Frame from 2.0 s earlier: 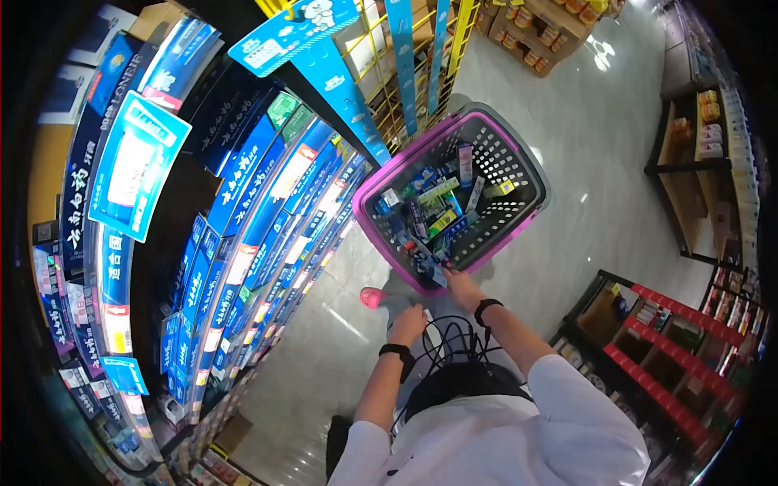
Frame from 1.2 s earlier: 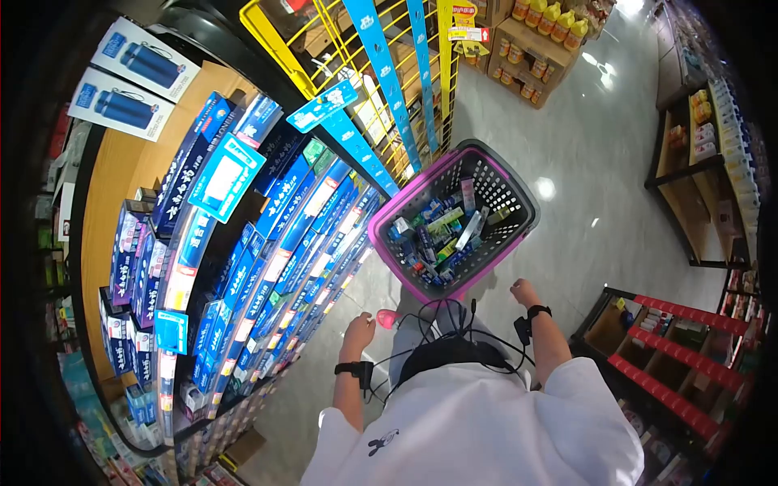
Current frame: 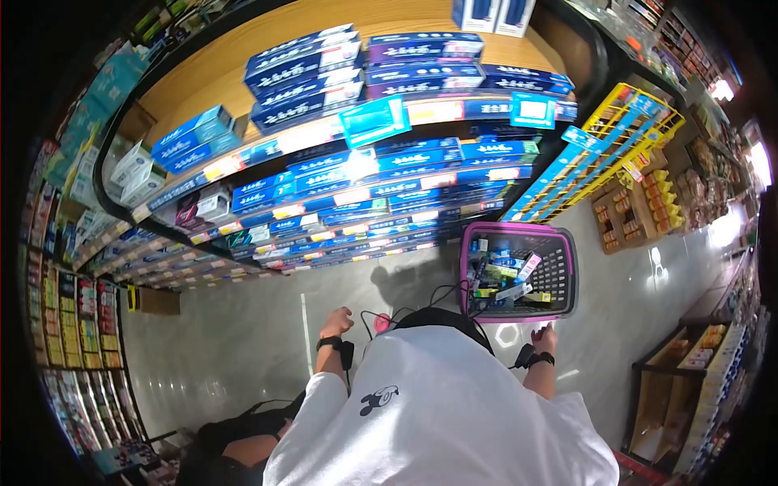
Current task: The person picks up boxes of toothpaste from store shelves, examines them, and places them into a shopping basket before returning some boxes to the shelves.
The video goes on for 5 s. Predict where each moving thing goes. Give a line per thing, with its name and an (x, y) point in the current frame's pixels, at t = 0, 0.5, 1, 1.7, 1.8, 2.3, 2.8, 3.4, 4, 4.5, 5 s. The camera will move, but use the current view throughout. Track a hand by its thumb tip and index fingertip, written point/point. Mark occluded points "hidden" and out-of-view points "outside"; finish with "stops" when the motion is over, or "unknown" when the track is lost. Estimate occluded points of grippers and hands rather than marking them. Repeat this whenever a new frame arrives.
blue toothpaste box with green end: hidden hidden hidden hidden hidden hidden hidden hidden hidden (360, 229) (326, 233)
left hand: (352, 322)/(349, 317) (322, 336)/(321, 338) (316, 354)/(316, 360) (313, 342)/(313, 353) (311, 342)/(311, 352) (300, 336)/(303, 329) (319, 251)/(313, 236) (336, 218)/(333, 214) (330, 221)/(328, 217) (332, 249)/(327, 230) (286, 271)/(271, 232)
right hand: (547, 326)/(544, 327) (502, 320)/(501, 323) (486, 307)/(485, 309) (483, 313)/(477, 316) (482, 315)/(477, 317) (452, 279)/(452, 278) (395, 212)/(396, 209) (388, 208)/(386, 196) (395, 213)/(392, 199) (394, 229)/(389, 210) (392, 238)/(388, 197)

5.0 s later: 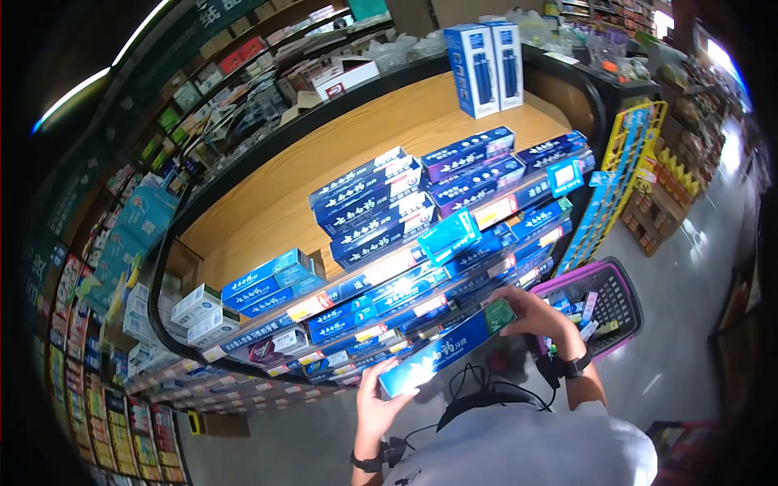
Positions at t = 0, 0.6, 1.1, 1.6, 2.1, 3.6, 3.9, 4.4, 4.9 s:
blue toothpaste box with green end: (446, 349) (463, 351) (479, 347) (502, 342) (501, 341) (482, 344) (470, 351) (467, 353) (448, 367)
left hand: (415, 391)/(391, 361) (419, 380)/(403, 354) (434, 363)/(424, 350) (448, 361)/(450, 357) (451, 358)/(454, 357) (431, 368)/(417, 346) (421, 375)/(415, 355) (421, 380)/(402, 360) (408, 393)/(399, 382)
right hand: (504, 335)/(490, 302) (519, 340)/(516, 302) (530, 326)/(528, 290) (540, 311)/(527, 284) (534, 319)/(529, 298) (527, 318)/(528, 303) (522, 325)/(522, 311) (518, 332)/(522, 317) (488, 354)/(497, 335)

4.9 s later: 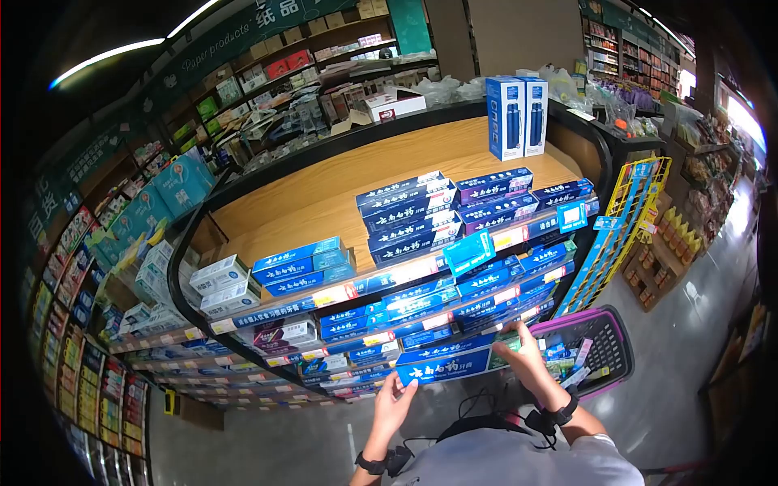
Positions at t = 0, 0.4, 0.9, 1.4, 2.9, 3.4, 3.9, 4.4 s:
blue toothpaste box with green end: (457, 360) (447, 363) (450, 360) (450, 360) (587, 346) (622, 338) (586, 367) (567, 379)
left hand: (415, 383)/(407, 373) (405, 389)/(399, 376) (409, 388)/(398, 375) (407, 386)/(393, 368) (552, 355)/(546, 355) (598, 337)/(589, 342) (572, 352)/(559, 366) (542, 378)/(539, 384)
right hand: (495, 346)/(503, 333) (480, 355)/(490, 339) (488, 355)/(498, 336) (518, 330)/(501, 333) (643, 318)/(630, 319) (668, 319)/(660, 319) (614, 362)/(610, 364) (589, 375)/(588, 378)

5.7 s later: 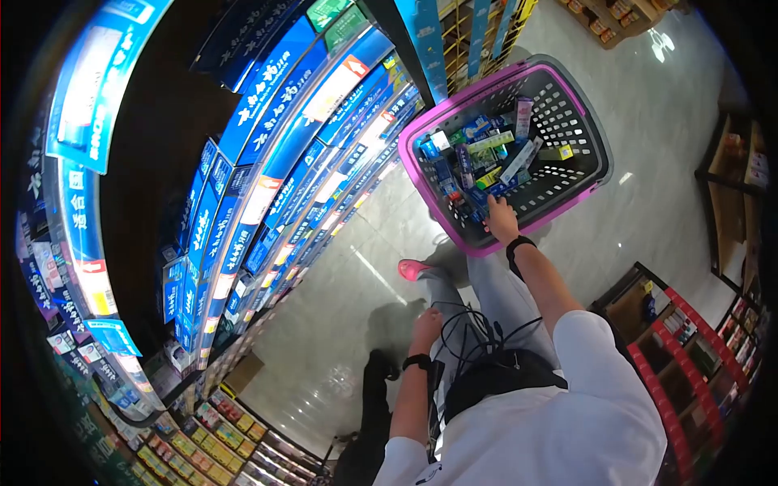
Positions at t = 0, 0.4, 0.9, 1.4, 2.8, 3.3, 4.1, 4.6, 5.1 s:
gray shopping basket with pink handles: (506, 153) (506, 153) (504, 152) (509, 158) (502, 174) (476, 209) (500, 179) (521, 159) (517, 161)
left hand: (439, 314)/(437, 312) (447, 314)/(443, 312) (446, 320)/(442, 319) (438, 314)/(435, 312) (368, 406)/(373, 404) (370, 418)/(375, 413) (377, 409)/(380, 404) stops
right hand: (491, 219)/(491, 200) (475, 231)/(478, 223) (463, 250)/(466, 237) (470, 265)/(475, 257) (522, 245)/(528, 233) (467, 271)/(467, 263) (511, 250)/(515, 242) (530, 224)/(532, 202) (531, 225)/(535, 205)

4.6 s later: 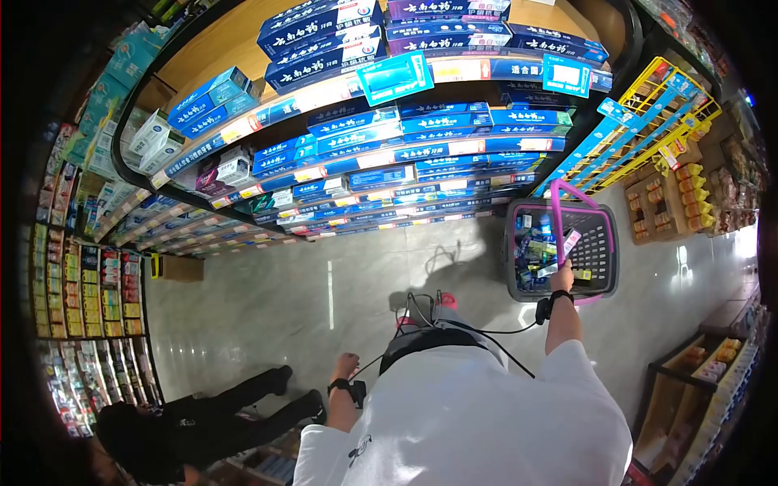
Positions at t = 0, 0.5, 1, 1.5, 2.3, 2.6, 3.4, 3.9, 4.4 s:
gray shopping basket with pink handles: (562, 250) (559, 249) (538, 249) (488, 259) (407, 262) (389, 255) (289, 266) (259, 264) (242, 271)
left hand: (355, 358)/(357, 359) (354, 355)/(356, 356) (354, 358)/(356, 358) (317, 374)/(320, 375) (268, 387)/(274, 388) (241, 373)/(247, 373) (191, 341)/(196, 341) (171, 332)/(175, 334) (161, 307)/(164, 309)
right hand: (559, 273)/(565, 263) (558, 276)/(565, 267) (528, 280)/(534, 271) (477, 281)/(488, 274) (391, 292)/(399, 287) (370, 294)/(377, 289) (283, 281)/(289, 279) (253, 277)/(261, 279) (241, 284)/(247, 284)

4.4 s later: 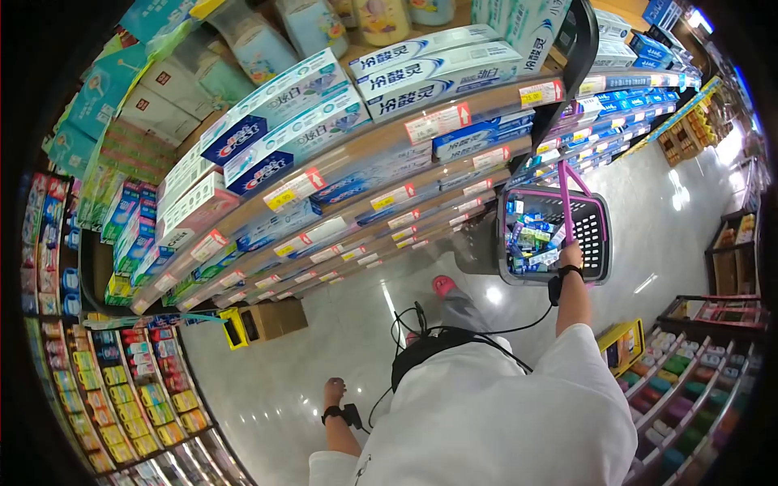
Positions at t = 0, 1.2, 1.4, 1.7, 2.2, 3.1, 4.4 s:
gray shopping basket with pink handles: (554, 236) (575, 208) (574, 208) (574, 206) (574, 209) (564, 223) (565, 220)
left hand: (341, 380)/(343, 380) (382, 327)/(380, 328) (380, 328)/(378, 329) (383, 340)/(383, 342) (388, 319)/(388, 320) (393, 340)/(395, 342) (392, 352)/(393, 353)
right hand: (569, 247)/(570, 246) (573, 249)/(573, 243) (572, 251)/(573, 243) (576, 249)/(578, 244) (576, 251)/(578, 243) (580, 263)/(581, 256) (597, 252)/(596, 243)

